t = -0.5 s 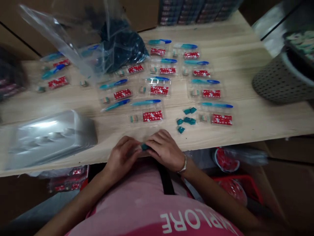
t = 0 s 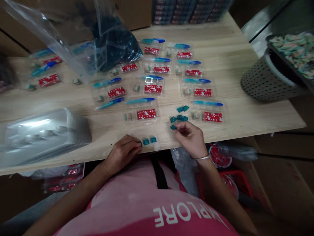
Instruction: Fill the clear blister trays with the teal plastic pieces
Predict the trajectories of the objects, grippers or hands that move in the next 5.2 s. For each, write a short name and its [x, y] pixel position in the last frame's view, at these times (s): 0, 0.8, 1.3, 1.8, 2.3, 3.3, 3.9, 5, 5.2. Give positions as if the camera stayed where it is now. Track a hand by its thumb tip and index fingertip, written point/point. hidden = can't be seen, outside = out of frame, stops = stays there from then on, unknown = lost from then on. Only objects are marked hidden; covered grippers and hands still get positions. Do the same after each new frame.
clear blister tray: [142, 142] [135, 146] [128, 149] [128, 149] [128, 149] [121, 153] [135, 144] [128, 146] [127, 146]
teal plastic piece: [139, 143] [139, 143] [139, 143] [139, 143] [139, 143] [139, 143] [139, 143] [131, 145] [130, 145]
teal plastic piece: [174, 127] [143, 147] [130, 156] [126, 152] [133, 159] [125, 150] [129, 146] [121, 148] [120, 148]
teal plastic piece: [173, 119] [173, 119] [173, 119] [173, 119] [173, 119] [173, 119] [168, 124] hidden hidden
left hand: [140, 148]/[142, 147] [145, 149]/[142, 145] [131, 163]/[132, 156] [131, 159]/[129, 152] [133, 166]/[137, 160] [121, 160]/[125, 150] [126, 153]/[129, 146] [114, 156]/[118, 150] [117, 161]/[120, 156]
right hand: [173, 131]/[175, 130] [145, 148]/[144, 148] [133, 167]/[134, 167] [133, 155]/[132, 159] [139, 160]/[138, 163] [130, 153]/[130, 156] [171, 126]/[166, 128] [122, 150]/[123, 150] [142, 156]/[139, 144]

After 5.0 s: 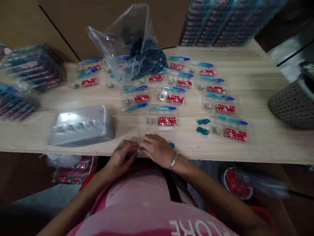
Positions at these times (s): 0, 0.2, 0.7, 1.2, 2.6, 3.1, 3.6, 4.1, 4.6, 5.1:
clear blister tray: [150, 147] [149, 147] [164, 119] [159, 119] hidden [35, 125] stops
teal plastic piece: [150, 147] [149, 147] [164, 119] [160, 119] hidden [36, 126] [36, 126] [36, 126] [36, 126] hidden
teal plastic piece: [143, 147] [141, 148] [156, 119] [153, 119] hidden [31, 124] [31, 124] [31, 124] [31, 124] hidden
teal plastic piece: hidden hidden [148, 118] [147, 119] hidden [26, 122] [26, 122] [26, 122] [26, 122] hidden
clear pack with red sachet and blue utensil: [162, 118] [162, 118] [162, 118] [159, 124] hidden [35, 130] stops
clear pack with red sachet and blue utensil: [136, 96] [136, 96] [136, 96] [136, 96] [136, 96] [136, 96] [136, 96] [145, 110] [154, 115] [153, 116]
blue plastic utensil: [136, 107] [136, 107] [136, 107] [136, 107] [136, 107] [136, 107] [136, 107] [136, 107] [147, 135] [165, 145]
short stack of filled packs: [17, 105] [17, 105] [17, 105] [17, 105] [17, 105] [7, 106] outside outside stops
left hand: [135, 154]/[140, 149] [136, 160]/[140, 155] [144, 120]/[145, 113] [145, 120]/[146, 113] unknown
right hand: [143, 150]/[143, 150] [162, 159]/[160, 147] [177, 125]/[178, 113] [170, 123]/[171, 115] [150, 129]/[150, 125] [146, 131]/[148, 132] [146, 125]/[146, 128] [146, 125]/[140, 118] [162, 132]/[155, 125] [167, 147]/[163, 146]

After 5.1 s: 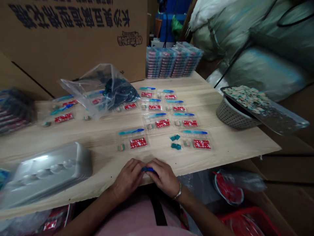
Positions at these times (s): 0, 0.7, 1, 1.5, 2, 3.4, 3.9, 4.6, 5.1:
blue plastic utensil: [146, 170] [208, 124] [211, 123] stops
clear blister tray: hidden hidden hidden hidden hidden [58, 164] [100, 163] [142, 162] [140, 167]
left hand: [143, 170]/[146, 166] [84, 167]/[86, 157] [95, 154]/[97, 148] unknown
right hand: [146, 172]/[144, 171] [208, 120]/[209, 126] [143, 152]/[138, 143] [164, 162]/[159, 159] [180, 145]/[172, 141] [157, 152]/[155, 149] [160, 151]/[157, 148] [165, 159]/[163, 157] [149, 170]/[145, 171]

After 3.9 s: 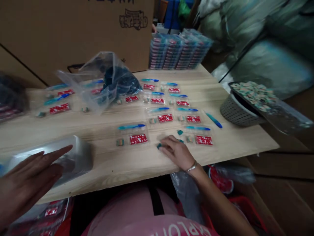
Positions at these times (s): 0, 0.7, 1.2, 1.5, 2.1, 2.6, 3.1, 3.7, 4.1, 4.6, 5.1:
clear blister tray: [103, 157] [145, 157] [143, 162] [143, 162] [142, 166] [146, 164] [146, 169] [144, 158] stops
teal plastic piece: [159, 146] [161, 147] [161, 147] [161, 147] [161, 147] [142, 159] [143, 158] [145, 157] [143, 156] [141, 155] [143, 173]
teal plastic piece: hidden [179, 142] [179, 142] [179, 142] [179, 142] [179, 142] [178, 142] [171, 150] [174, 147] [172, 151] [172, 151]
right hand: [164, 146]/[160, 143] [168, 154]/[166, 152] [152, 165]/[148, 166] [161, 150]/[156, 150] [151, 163]/[149, 165] [157, 156]/[154, 159] [179, 143]/[175, 141] [166, 152]/[163, 149] [178, 151]/[173, 149] [146, 157]/[143, 155] [147, 176]/[145, 173]

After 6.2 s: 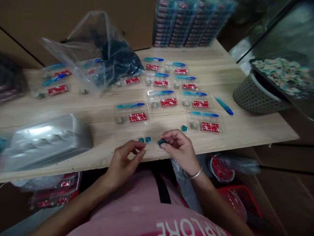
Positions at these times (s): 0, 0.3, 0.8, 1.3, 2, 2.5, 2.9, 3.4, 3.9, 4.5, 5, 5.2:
clear blister tray: [136, 140] [136, 140] [136, 140] [136, 140] [136, 140] [136, 140] [131, 145] [129, 145] [125, 146] stops
teal plastic piece: [161, 142] [144, 149] [143, 147] [138, 157] [136, 154] [132, 161] [130, 145] [133, 145] [131, 151] [132, 153] [132, 153] [134, 155]
left hand: [143, 151]/[145, 148] [147, 150]/[145, 145] [142, 151]/[144, 146] [140, 162]/[140, 154] [134, 158]/[137, 155] [130, 160]/[135, 159] [127, 148]/[129, 143] [130, 150]/[132, 143] [129, 153]/[130, 150] [132, 155]/[128, 141] [131, 155]/[131, 141] [121, 157]/[121, 154]
right hand: [160, 144]/[163, 139] [144, 145]/[146, 146] [144, 146]/[143, 141] [138, 155]/[141, 153] [137, 159]/[139, 153] [134, 164]/[135, 160] [132, 145]/[131, 147] [135, 144]/[138, 142] [132, 156]/[134, 150] [135, 155]/[133, 153] [134, 155]/[134, 153] [138, 155]/[141, 155]

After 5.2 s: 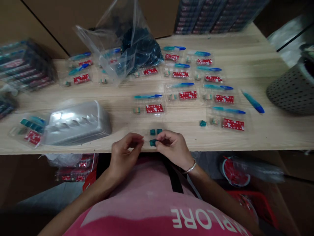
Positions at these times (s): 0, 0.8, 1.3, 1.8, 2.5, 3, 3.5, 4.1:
teal plastic piece: [153, 142] [148, 149] [147, 151] [147, 151] [148, 137] [145, 131] stops
left hand: [139, 143]/[140, 141] [150, 151]/[150, 146] [150, 151]/[150, 147] [151, 152]/[150, 148] [140, 146]/[143, 140] [135, 140]/[136, 141] [133, 142]/[135, 143] [152, 149]/[157, 137]
right hand: [156, 143]/[158, 143] [147, 149]/[151, 148] [151, 150]/[152, 148] [149, 150]/[152, 152] [150, 141]/[149, 143] [167, 130]/[159, 127] [201, 127]/[195, 126] [198, 131]/[192, 129]

